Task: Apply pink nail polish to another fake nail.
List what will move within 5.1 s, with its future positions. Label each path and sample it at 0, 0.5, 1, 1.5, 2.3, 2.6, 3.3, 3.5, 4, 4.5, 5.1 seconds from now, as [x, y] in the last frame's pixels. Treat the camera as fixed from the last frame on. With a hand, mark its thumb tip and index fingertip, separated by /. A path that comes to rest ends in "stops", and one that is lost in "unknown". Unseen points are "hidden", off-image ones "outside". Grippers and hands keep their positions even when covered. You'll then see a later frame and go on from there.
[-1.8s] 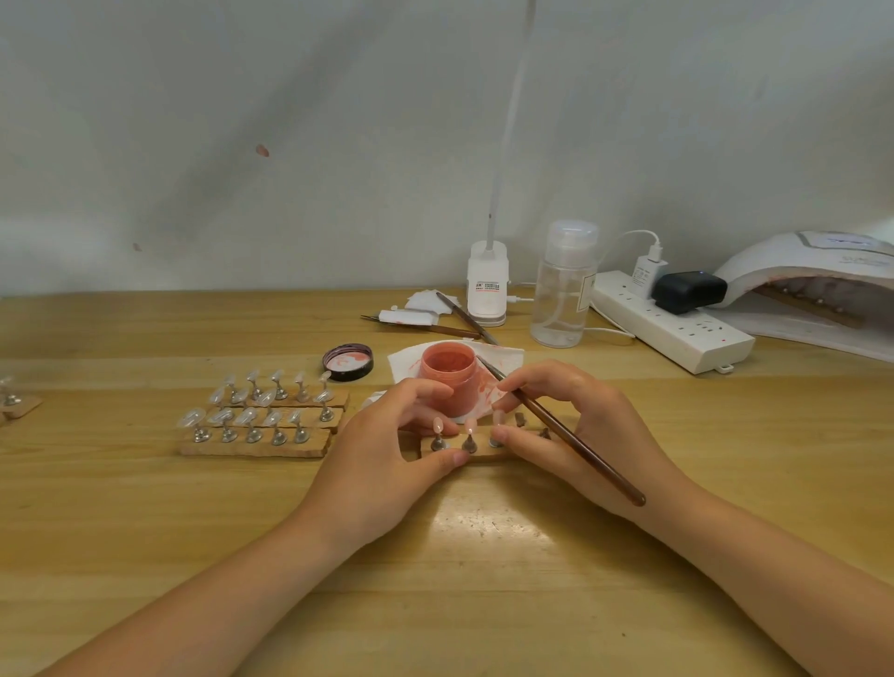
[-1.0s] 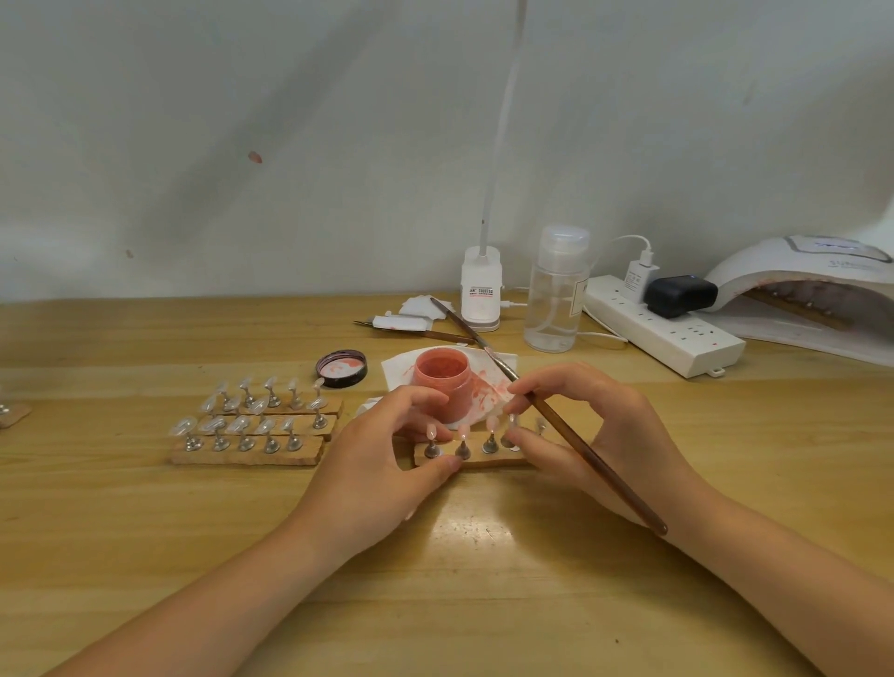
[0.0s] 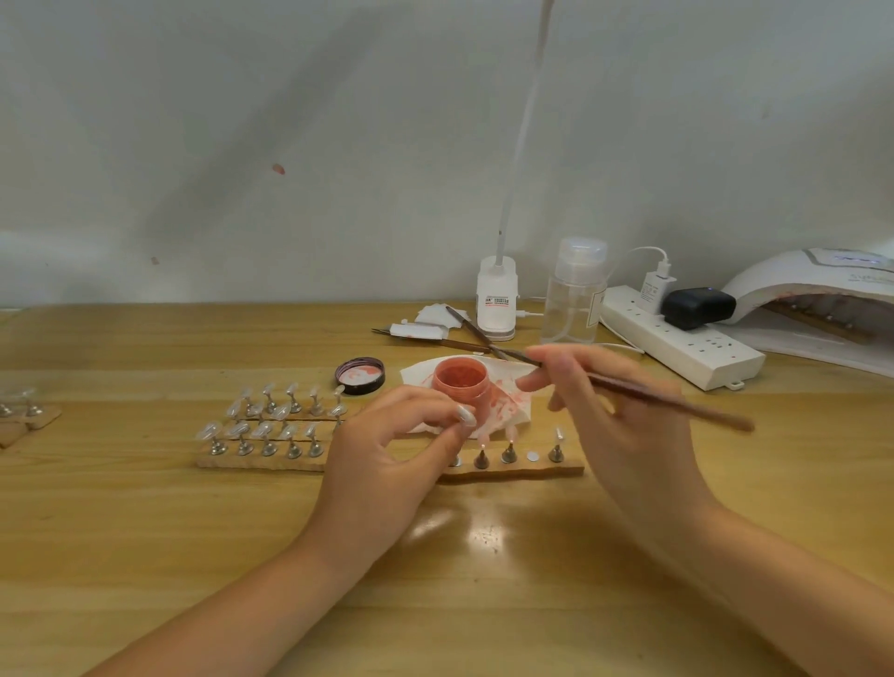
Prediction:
brown-handled nail brush: [620, 387] [518, 311] [521, 297] [567, 303] [597, 378] [597, 401] [610, 413] [622, 405] [620, 404] [621, 404] [596, 402]
fake nail on metal stand: [464, 416] [447, 409] [447, 404] [448, 403] [449, 404] [456, 408] stops
left hand: [473, 426]/[479, 422] [454, 417]/[464, 403] [453, 412]/[464, 406] [454, 414]/[467, 400] [453, 416]/[466, 394] [454, 421]/[470, 399] stops
right hand: [552, 355]/[525, 343] [457, 304]/[473, 331] [459, 286]/[494, 321] [518, 274]/[536, 316] [540, 345]/[515, 366] [536, 332]/[504, 376] [562, 349]/[513, 397] [567, 339]/[519, 389] [570, 337]/[520, 401] [569, 341]/[516, 404] [536, 336]/[496, 385]

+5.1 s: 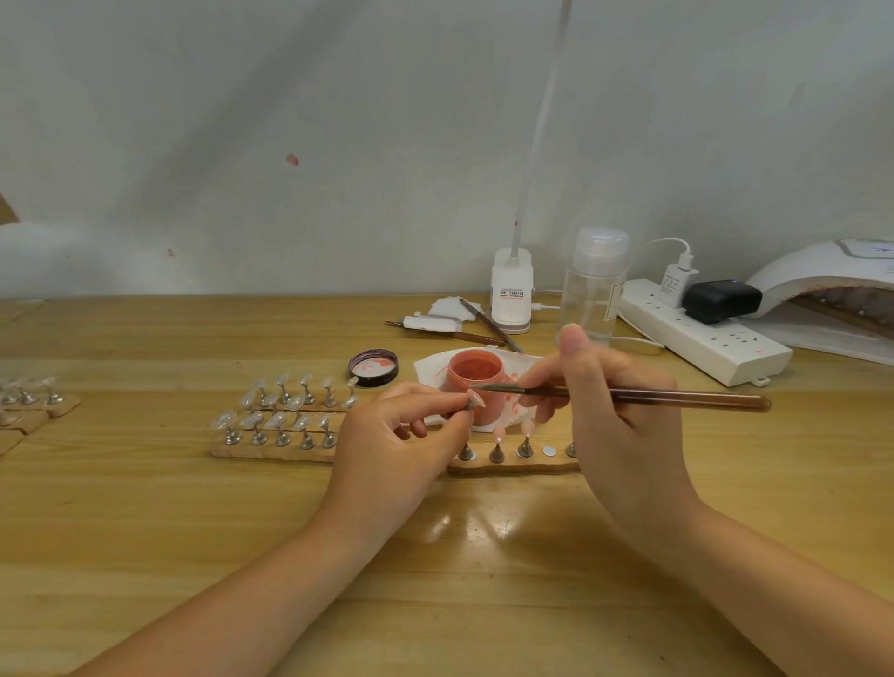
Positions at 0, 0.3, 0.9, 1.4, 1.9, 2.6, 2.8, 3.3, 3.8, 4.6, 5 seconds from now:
brown-handled nail brush: [620, 395] [643, 400] [619, 403] [611, 395] [651, 401] [642, 418] [622, 416] [621, 420] [624, 416] [632, 405] [641, 409]
left hand: [473, 415]/[488, 393] [473, 417]/[488, 398] [474, 417]/[486, 400] [473, 415]/[485, 398] [489, 417]/[495, 401] [480, 412]/[479, 405] [481, 411]/[478, 405] [479, 411]/[476, 405] stops
right hand: [557, 326]/[514, 376] [588, 333]/[529, 399] [563, 337]/[510, 388] [553, 327]/[510, 376] [582, 326]/[541, 368] [577, 344]/[522, 401] [562, 342]/[517, 396] [556, 348]/[513, 398] [563, 341]/[515, 400] [575, 334]/[524, 392] [588, 331]/[531, 408]

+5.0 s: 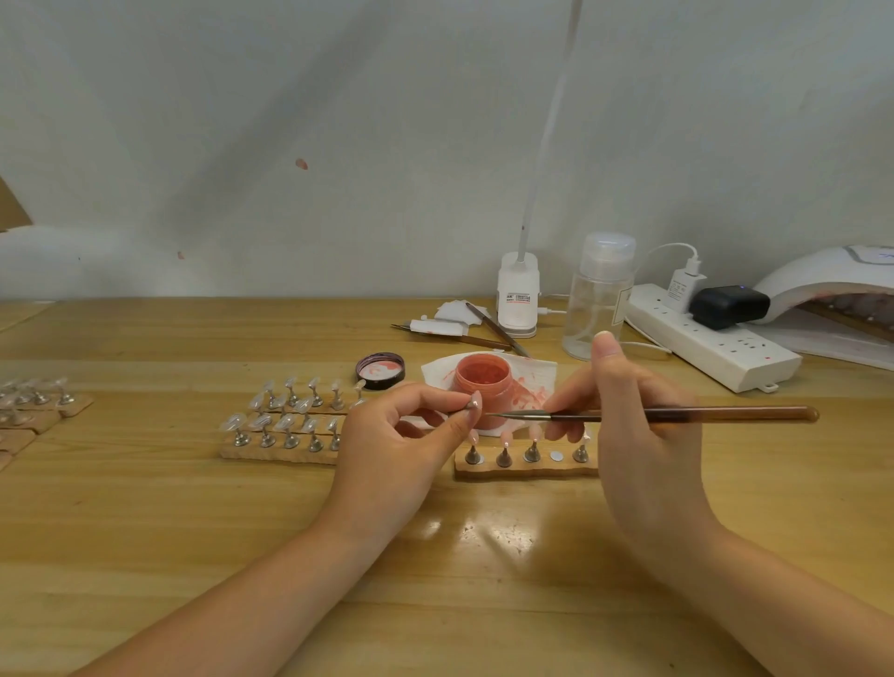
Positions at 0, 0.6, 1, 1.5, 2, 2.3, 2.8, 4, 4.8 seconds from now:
brown-handled nail brush: [651, 415] [624, 411] [632, 408] [626, 402] [618, 402] [651, 401] [619, 407] [649, 403] [658, 398]
left hand: [486, 409]/[483, 404] [485, 410]/[495, 390] [481, 408]/[492, 387] [474, 410]/[489, 386] [473, 409]/[486, 389] [471, 410]/[488, 390] [474, 412]/[488, 393] [475, 411]/[491, 394] [478, 415]/[495, 394]
right hand: [598, 336]/[541, 413] [566, 338]/[519, 388] [578, 330]/[529, 386] [569, 333]/[521, 382] [554, 336]/[516, 381] [584, 333]/[534, 388] [540, 336]/[512, 392] [578, 330]/[536, 392] [595, 327]/[541, 397]

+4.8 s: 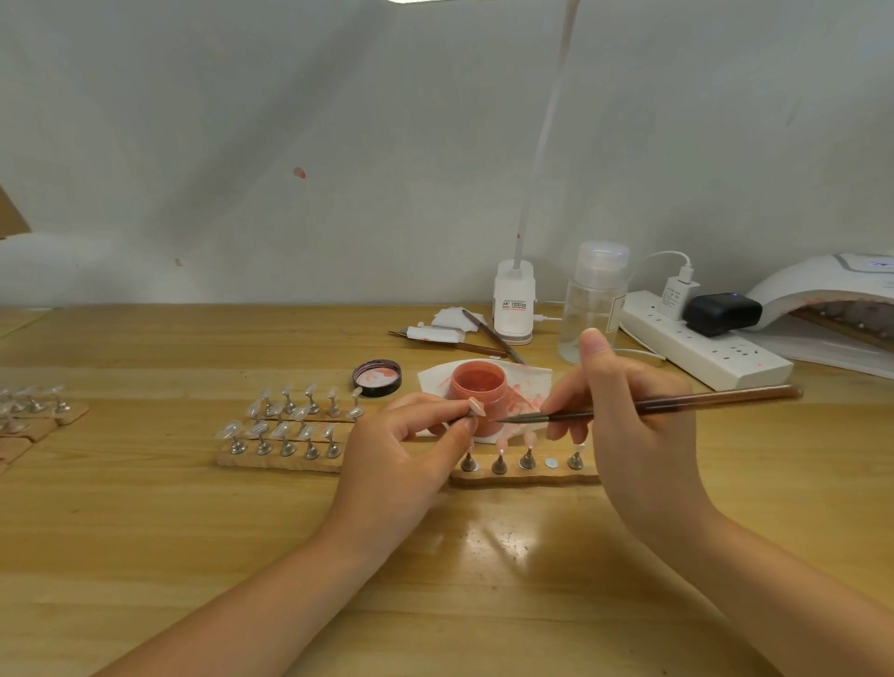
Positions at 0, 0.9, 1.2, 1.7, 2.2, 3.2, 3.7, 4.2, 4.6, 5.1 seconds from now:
brown-handled nail brush: [648, 406] [619, 409] [642, 407] [620, 414] [628, 423] [652, 414] [550, 440] [602, 406] [631, 451] [617, 458]
fake nail on metal stand: [475, 409] [473, 409] [472, 409] [468, 411] [468, 413] [473, 411] [484, 420] [521, 386] [561, 435] [556, 450]
left hand: [472, 422]/[490, 401] [474, 423]/[489, 400] [479, 424]/[490, 400] [485, 421]/[490, 402] [485, 419]/[491, 403] [487, 423]/[489, 407] [489, 438]/[503, 419] [515, 451]/[509, 396] [517, 472]/[497, 395] [505, 474]/[491, 421]
right hand: [587, 336]/[534, 405] [557, 335]/[518, 394] [585, 334]/[531, 396] [571, 345]/[519, 400] [566, 350]/[517, 417] [601, 337]/[533, 386] [467, 447]/[475, 379] [517, 388]/[528, 336] [546, 443]/[552, 397] [541, 454]/[544, 411]

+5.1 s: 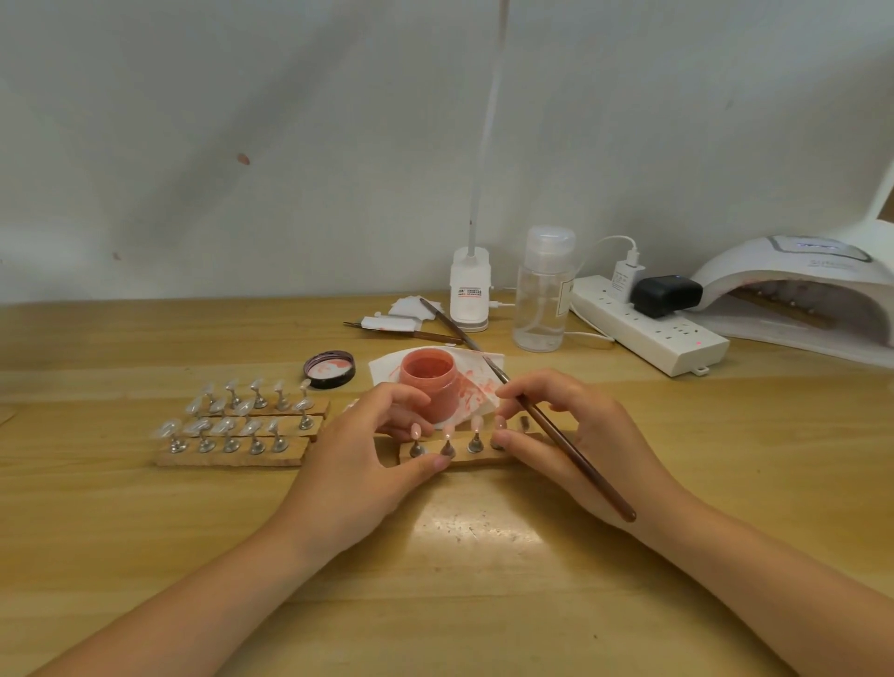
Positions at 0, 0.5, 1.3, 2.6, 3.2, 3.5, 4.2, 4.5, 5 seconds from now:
brown-handled nail brush: [557, 437] [578, 435] [529, 460] [456, 304] [531, 298] [553, 303] [542, 399] [542, 406] [538, 406]
fake nail on metal stand: [525, 424] [523, 430] [463, 429] [406, 398] [406, 398] [407, 396] [416, 398] stops
left hand: [452, 459]/[437, 407] [452, 460]/[436, 414] [479, 468]/[460, 433] [422, 406]/[425, 397] [419, 408]/[425, 399] [420, 408]/[425, 396] [421, 412]/[433, 392] stops
right hand: [486, 437]/[487, 394] [511, 438]/[510, 391] [439, 451]/[458, 390] [392, 307]/[442, 331] [488, 270]/[504, 309] [510, 255]/[515, 298] [480, 333]/[450, 377] [482, 345]/[448, 386] [480, 346]/[447, 388]

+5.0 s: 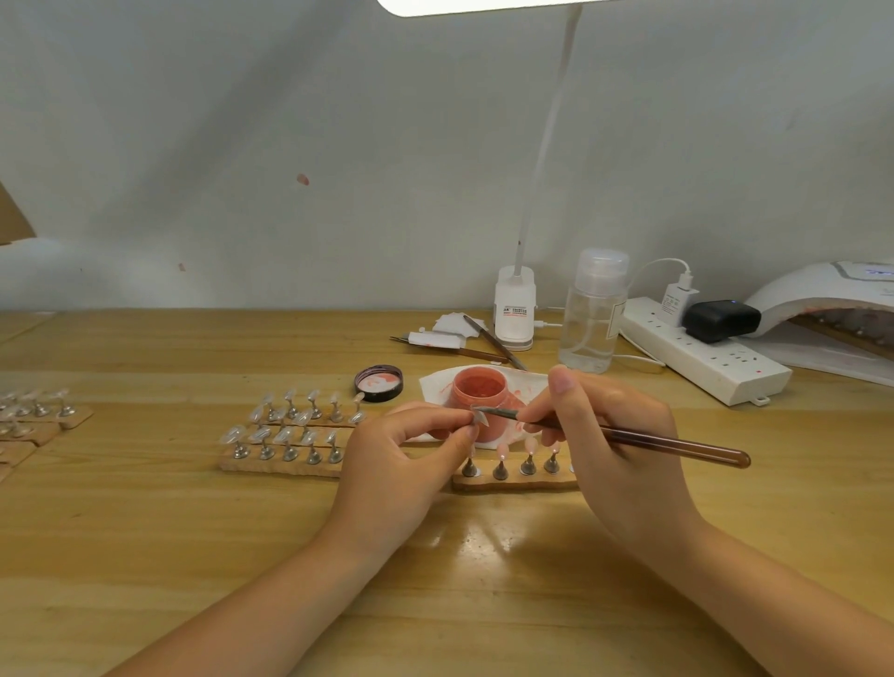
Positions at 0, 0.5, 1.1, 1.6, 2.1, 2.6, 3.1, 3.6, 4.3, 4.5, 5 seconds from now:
brown-handled nail brush: [610, 434] [624, 436] [637, 429] [640, 423] [640, 419] [640, 415] [648, 420] [622, 441] [620, 442] [636, 438] [629, 436]
right hand: [549, 370]/[516, 411] [565, 364]/[525, 416] [592, 359]/[535, 415] [597, 354]/[536, 410] [589, 351]/[536, 408] [588, 344]/[538, 405] [606, 352]/[548, 421] [573, 370]/[524, 409] [560, 365]/[520, 423] [584, 356]/[534, 423] [597, 357]/[534, 434]

